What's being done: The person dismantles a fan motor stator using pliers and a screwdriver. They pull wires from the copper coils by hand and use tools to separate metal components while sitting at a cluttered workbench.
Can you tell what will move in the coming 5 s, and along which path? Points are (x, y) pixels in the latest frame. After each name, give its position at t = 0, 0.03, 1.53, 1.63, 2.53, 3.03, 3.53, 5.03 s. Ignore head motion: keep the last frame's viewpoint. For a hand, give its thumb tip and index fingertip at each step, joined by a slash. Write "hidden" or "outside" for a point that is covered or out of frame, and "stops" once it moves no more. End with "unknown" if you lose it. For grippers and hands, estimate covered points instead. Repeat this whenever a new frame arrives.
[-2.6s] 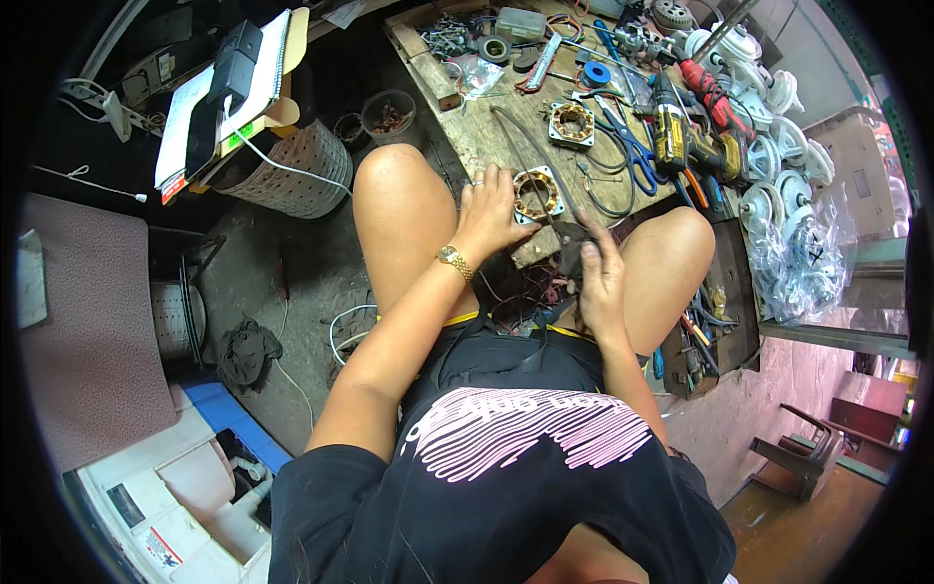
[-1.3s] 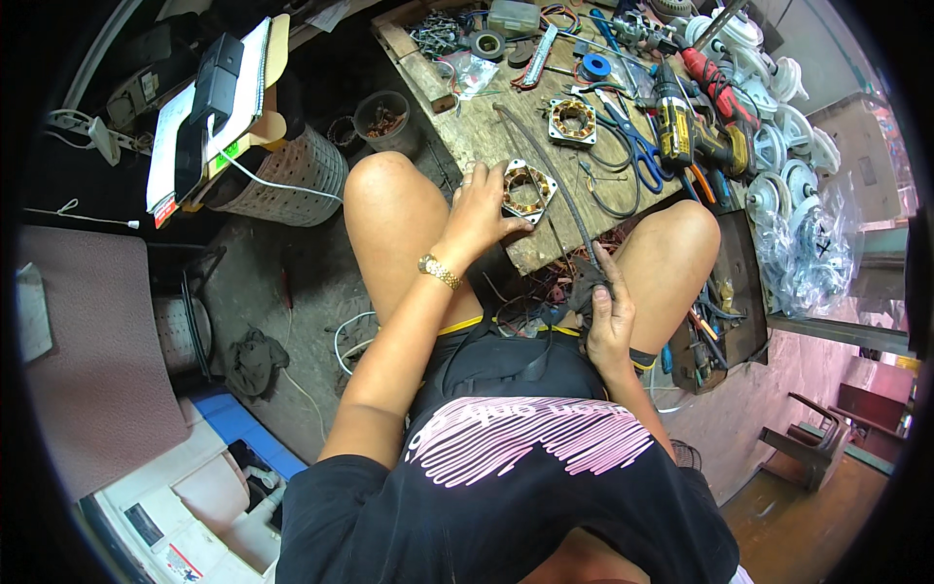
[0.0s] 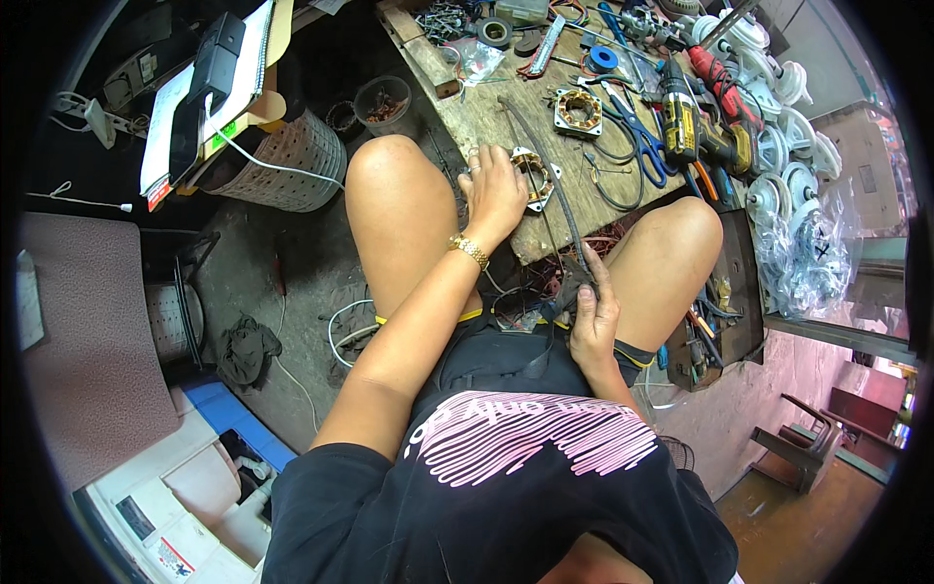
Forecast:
hacksaw with cloth-wrapped handle: (552, 185) (551, 185) (548, 174) (546, 164) (546, 173) (549, 169) (543, 155) (544, 151)
right hand: (579, 280)/(584, 246) (579, 277)/(583, 243) (573, 262)/(578, 228) (570, 255)/(573, 221) (573, 258)/(578, 227) (576, 262)/(581, 229) (572, 253)/(579, 219) (573, 247)/(578, 214)

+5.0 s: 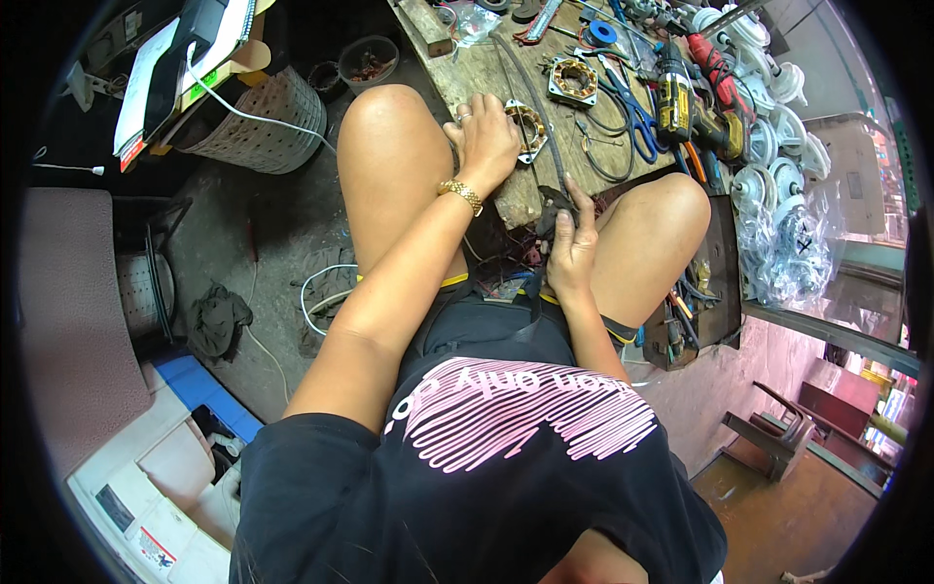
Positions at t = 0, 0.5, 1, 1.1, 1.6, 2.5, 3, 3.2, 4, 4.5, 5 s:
square fan motor stator with copper coils: (520, 131) (521, 134) (515, 123) (522, 129) (522, 125) (523, 122) (520, 120) (517, 111) (514, 107) (515, 114) (520, 124)
hacksaw with cloth-wrapped handle: (539, 117) (545, 130) (543, 145) (539, 104) (542, 112) (536, 84) (545, 135) (532, 86) (531, 92) (531, 101) (540, 107)
left hand: (507, 123)/(495, 110) (509, 125)/(497, 112) (504, 115)/(491, 103) (507, 115)/(494, 102) (507, 116)/(496, 103) (510, 113)/(499, 101) (506, 114)/(495, 100) (506, 101)/(493, 89) (500, 99)/(488, 88) (502, 105)/(490, 94) (510, 115)/(499, 102)
right hand: (563, 215)/(570, 182) (566, 223)/(570, 194) (563, 241)/(569, 208) (556, 201)/(561, 169) (563, 205)/(571, 174) (557, 163)/(560, 129) (566, 234)/(570, 197) (557, 171)/(561, 134) (552, 188)/(557, 150) (554, 193)/(557, 155) (566, 212)/(571, 177)

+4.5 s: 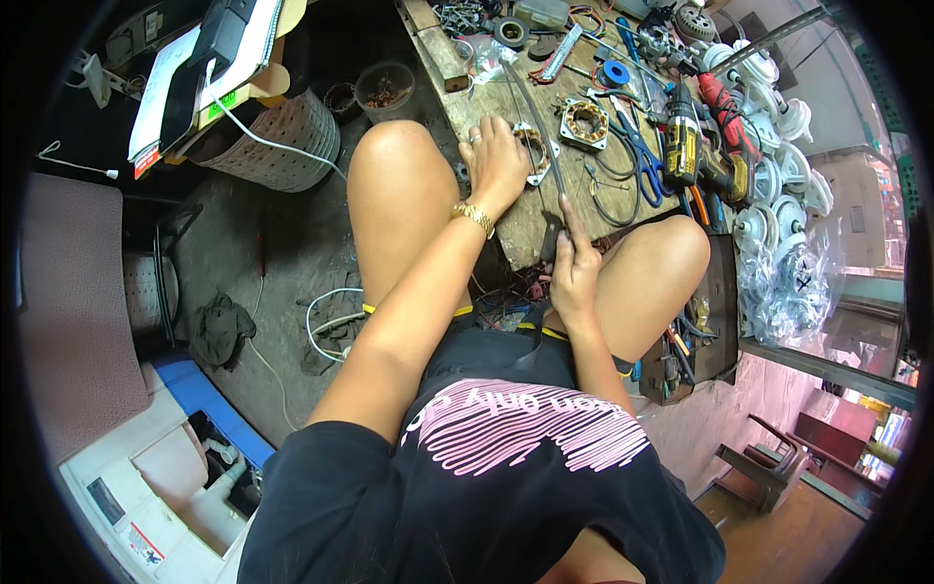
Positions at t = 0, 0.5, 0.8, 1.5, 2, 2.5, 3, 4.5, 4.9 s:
square fan motor stator with copper coils: (527, 153) (531, 164) (531, 161) (532, 159) (525, 149) (526, 147) (514, 151) (508, 173) (505, 177)
hacksaw with cloth-wrapped handle: (544, 145) (552, 151) (553, 176) (554, 161) (553, 178) (559, 188) (543, 140) (649, 150) (638, 149)
left hand: (514, 144)/(503, 132) (522, 155)/(512, 141) (518, 154)/(510, 141) (521, 149)/(511, 134) (512, 139)/(501, 126) (512, 139)/(502, 125) (504, 142)/(490, 131) (512, 209)/(485, 147) (500, 195)/(470, 142)
right hand: (561, 237)/(566, 200) (571, 256)/(578, 222) (566, 285)/(570, 248) (574, 256)/(578, 220) (570, 275)/(575, 242) (572, 285)/(579, 252) (561, 214)/(567, 179) (639, 283)/(635, 257) (637, 286)/(631, 257)

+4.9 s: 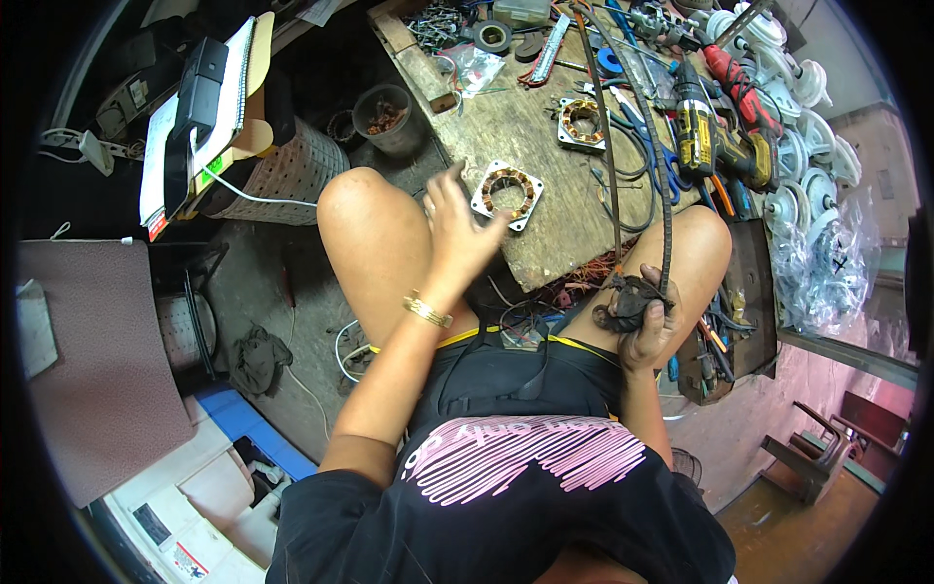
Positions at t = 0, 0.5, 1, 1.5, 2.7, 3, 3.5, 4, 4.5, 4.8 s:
square fan motor stator with copper coils: (506, 194) (487, 182) (490, 181) (492, 180) (487, 166) (488, 171) stops
hacksaw with cloth-wrapped handle: (642, 146) (578, 169) (519, 183) (515, 185) (526, 187) (521, 198) (520, 210) (520, 200) (529, 222) (528, 217)
left hand: (504, 214)/(464, 163) (487, 198)/(458, 147) (467, 169)/(463, 167) (468, 166)/(464, 168) (464, 151)/(458, 154) (466, 161)/(456, 157) (470, 174)/(455, 160) stops
right hand: (653, 301)/(647, 266) (631, 295)/(613, 267) (579, 287)/(565, 275) (563, 282)/(552, 274) (583, 275)/(578, 275) (572, 291)/(565, 294) (574, 301)/(566, 305) (568, 294)/(564, 282) (574, 317)/(566, 311) (574, 309)/(566, 296)

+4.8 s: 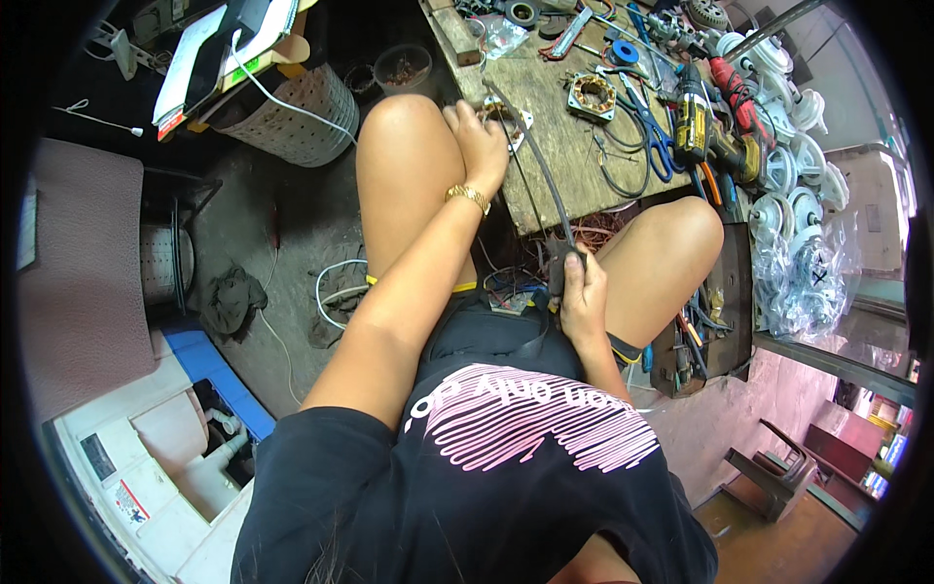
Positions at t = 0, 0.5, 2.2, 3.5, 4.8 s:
square fan motor stator with copper coils: (502, 127) (510, 133) (515, 138) stops
hacksaw with cloth-wrapped handle: (536, 162) (537, 163) (533, 129) (542, 160) (536, 125)
left hand: (488, 123)/(476, 112) (492, 131)/(480, 120) (511, 171)/(510, 142) (524, 168)/(515, 150) (505, 124)/(494, 120)
right hand: (569, 252)/(560, 245) (561, 248)/(554, 243) (561, 215)/(548, 225) (572, 260)/(559, 261) (562, 210)/(551, 222)

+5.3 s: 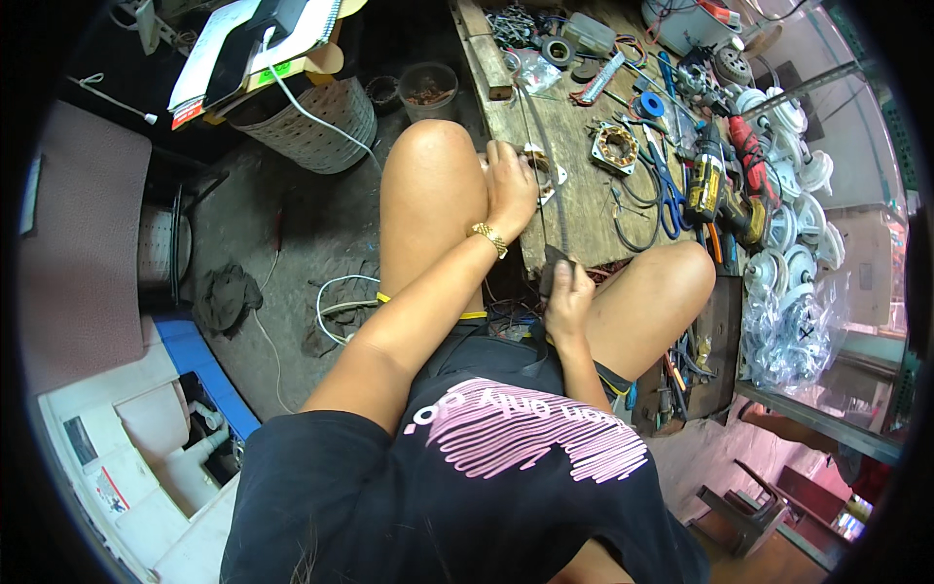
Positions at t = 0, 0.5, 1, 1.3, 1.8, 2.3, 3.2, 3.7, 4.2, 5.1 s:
square fan motor stator with copper coils: (537, 174) (536, 175) (535, 172) (535, 174) (539, 182) (545, 192) (541, 175) (540, 186) (536, 194) (562, 177)
hacksaw with cloth-wrapped handle: (550, 168) (551, 148) (551, 152) (553, 169) (551, 179) (560, 175) (558, 167) (567, 178) (659, 170) (683, 145)
left hand: (523, 162)/(514, 156) (522, 165)/(512, 160) (520, 160)/(509, 158) (520, 160)/(509, 158) (524, 168)/(515, 163) (532, 178)/(521, 174) (526, 163)/(515, 158) (525, 171)/(516, 164) (526, 183)/(518, 171) (564, 235)/(523, 138)
right hand: (559, 263)/(552, 263) (570, 234)/(559, 248) (569, 240)/(559, 250) (570, 259)/(558, 267) (567, 271)/(556, 274) (574, 262)/(559, 275) (573, 249)/(561, 268) (595, 256)/(568, 261) (676, 276)/(637, 263) (711, 268)/(669, 252)

